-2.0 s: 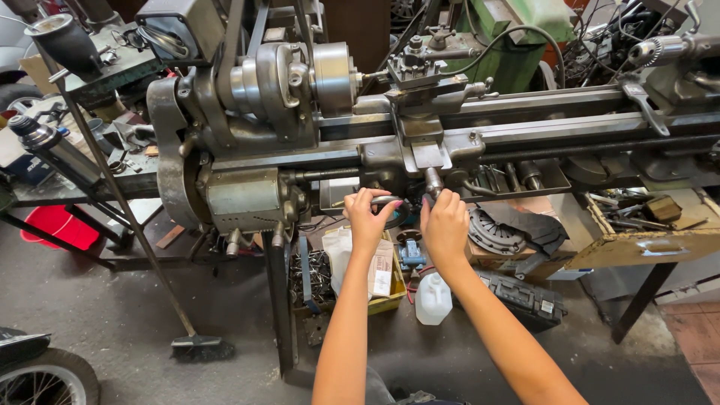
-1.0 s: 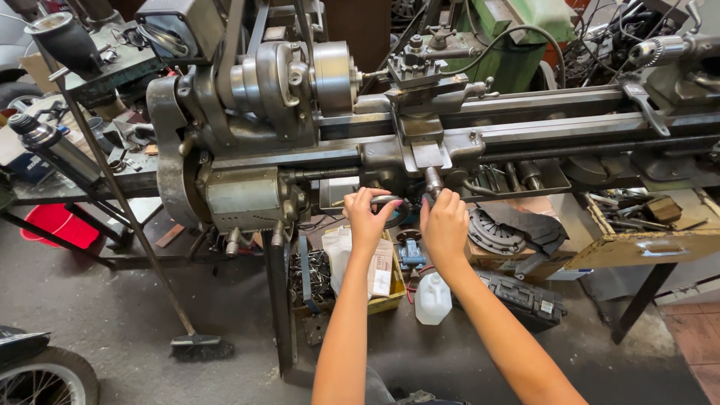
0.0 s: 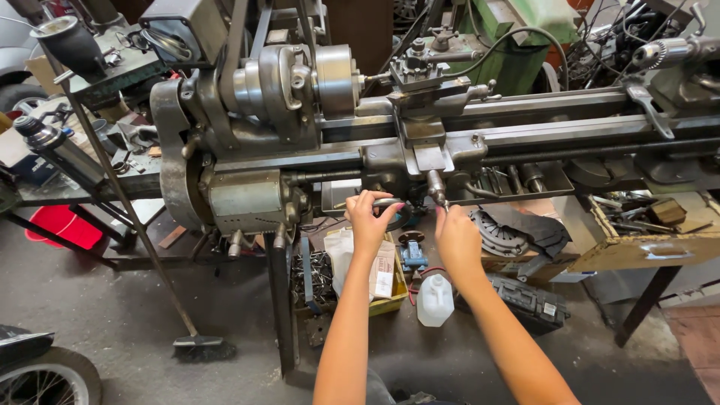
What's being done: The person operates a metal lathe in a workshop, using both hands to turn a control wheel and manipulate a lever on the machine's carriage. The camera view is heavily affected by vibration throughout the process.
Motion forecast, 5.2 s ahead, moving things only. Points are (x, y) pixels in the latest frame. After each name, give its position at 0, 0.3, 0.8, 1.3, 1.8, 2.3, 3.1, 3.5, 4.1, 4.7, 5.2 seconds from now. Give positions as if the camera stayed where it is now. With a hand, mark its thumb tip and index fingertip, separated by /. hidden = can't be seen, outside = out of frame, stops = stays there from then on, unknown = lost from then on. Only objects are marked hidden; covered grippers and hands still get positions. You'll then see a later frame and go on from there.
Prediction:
left hand: (404, 206)/(391, 198) (404, 206)/(392, 198) (405, 206)/(391, 198) (404, 206)/(392, 199) (406, 206)/(393, 199) (413, 222)/(409, 206) (414, 225)/(408, 209) (413, 228)/(408, 211) (405, 216)/(408, 209) (414, 223)/(409, 204) (407, 208)/(402, 192)
right hand: (437, 211)/(452, 220) (449, 205)/(454, 209) (434, 193)/(444, 202) (424, 196)/(443, 201) (424, 197)/(442, 202) (428, 197)/(443, 202) (425, 205)/(440, 209) (429, 203)/(435, 186) (426, 215)/(436, 213) (444, 198)/(447, 212) (418, 220)/(427, 230)

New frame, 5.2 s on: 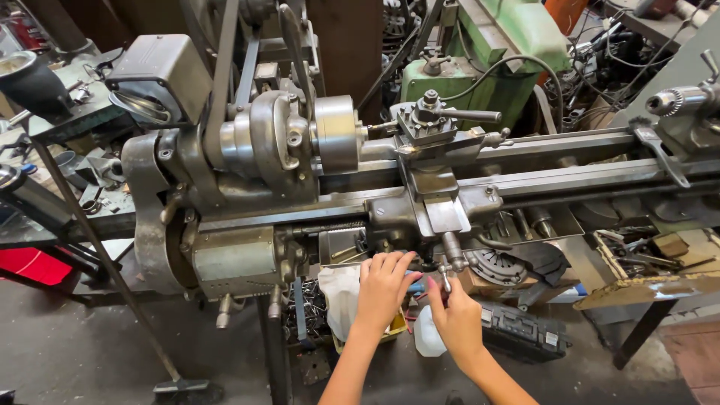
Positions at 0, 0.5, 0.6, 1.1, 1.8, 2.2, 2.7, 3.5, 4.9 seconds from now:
left hand: (419, 274)/(412, 255) (426, 277)/(411, 262) (426, 276)/(412, 262) (423, 275)/(411, 263) (407, 269)/(398, 263) (405, 268)/(395, 260) (400, 270)/(391, 261) stops
right hand: (430, 285)/(440, 294) (473, 279)/(464, 298) (460, 286)/(447, 302) (470, 271)/(471, 290) (450, 268)/(472, 273) (457, 270)/(452, 254) (442, 279)/(488, 255) (473, 291)/(445, 254) (437, 273)/(476, 255)

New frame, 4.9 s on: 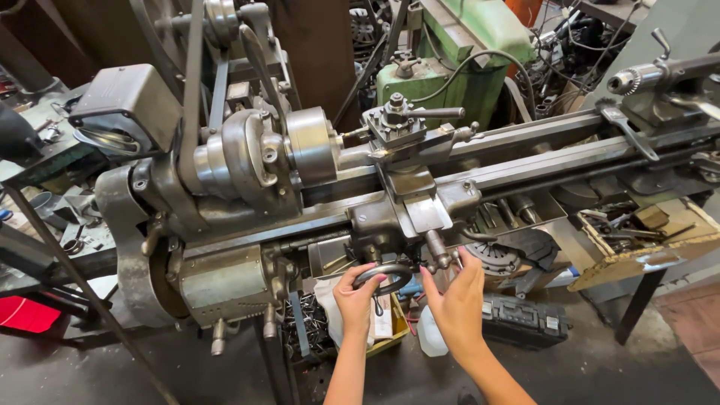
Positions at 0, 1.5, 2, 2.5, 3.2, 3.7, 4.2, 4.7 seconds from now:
right hand: (425, 272)/(461, 250) (424, 273)/(424, 262) (432, 278)/(461, 265) (430, 279)/(461, 256) (436, 282)/(449, 251) (445, 287)/(432, 260) (446, 289)/(427, 261) (446, 291)/(424, 263)

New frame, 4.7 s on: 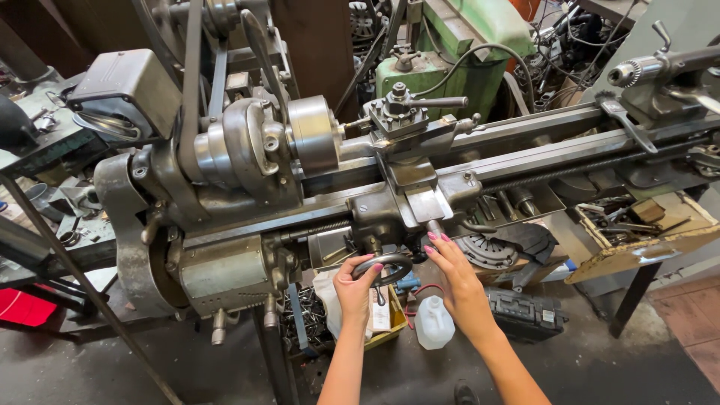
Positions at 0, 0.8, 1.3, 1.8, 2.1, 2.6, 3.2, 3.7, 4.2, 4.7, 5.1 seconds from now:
left hand: (381, 265)/(372, 258) (382, 265)/(373, 258) (380, 264)/(372, 256) (359, 253)/(368, 251) stops
right hand: (448, 278)/(427, 250) (439, 273)/(426, 249) (442, 284)/(425, 251) (458, 272)/(428, 253) (460, 275)/(430, 254) (466, 278)/(430, 258) (464, 281)/(429, 258) (464, 282)/(428, 260) (464, 282)/(427, 259) (463, 280)/(426, 261) (460, 277)/(425, 261)

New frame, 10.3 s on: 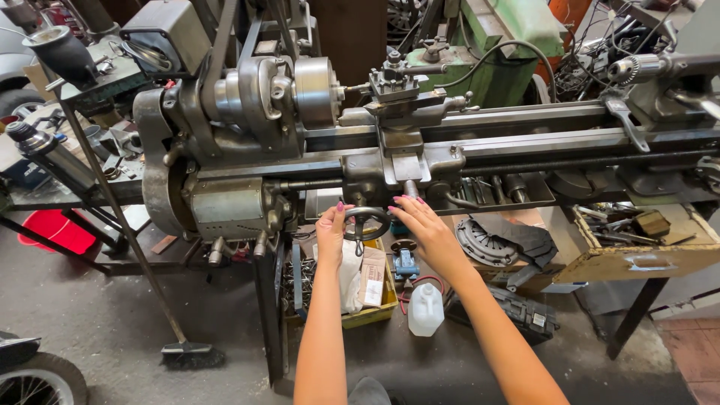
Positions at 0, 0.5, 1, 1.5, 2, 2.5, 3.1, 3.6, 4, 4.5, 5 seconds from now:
left hand: (343, 202)/(354, 205) (342, 203)/(353, 205) (343, 202)/(353, 205) (342, 202)/(353, 204) (342, 202)/(353, 205) (342, 202)/(353, 204) (360, 212)/(352, 202) (363, 213)/(354, 203) (361, 213)/(354, 203) stops
right hand: (421, 227)/(390, 208) (419, 225)/(389, 210) (419, 226)/(392, 212) (415, 225)/(397, 220) (412, 226)/(412, 237) (411, 228)/(413, 239) (368, 224)/(361, 200) (358, 228)/(364, 201) (358, 229)/(364, 201) (359, 227)/(364, 201) (365, 229)/(364, 201)

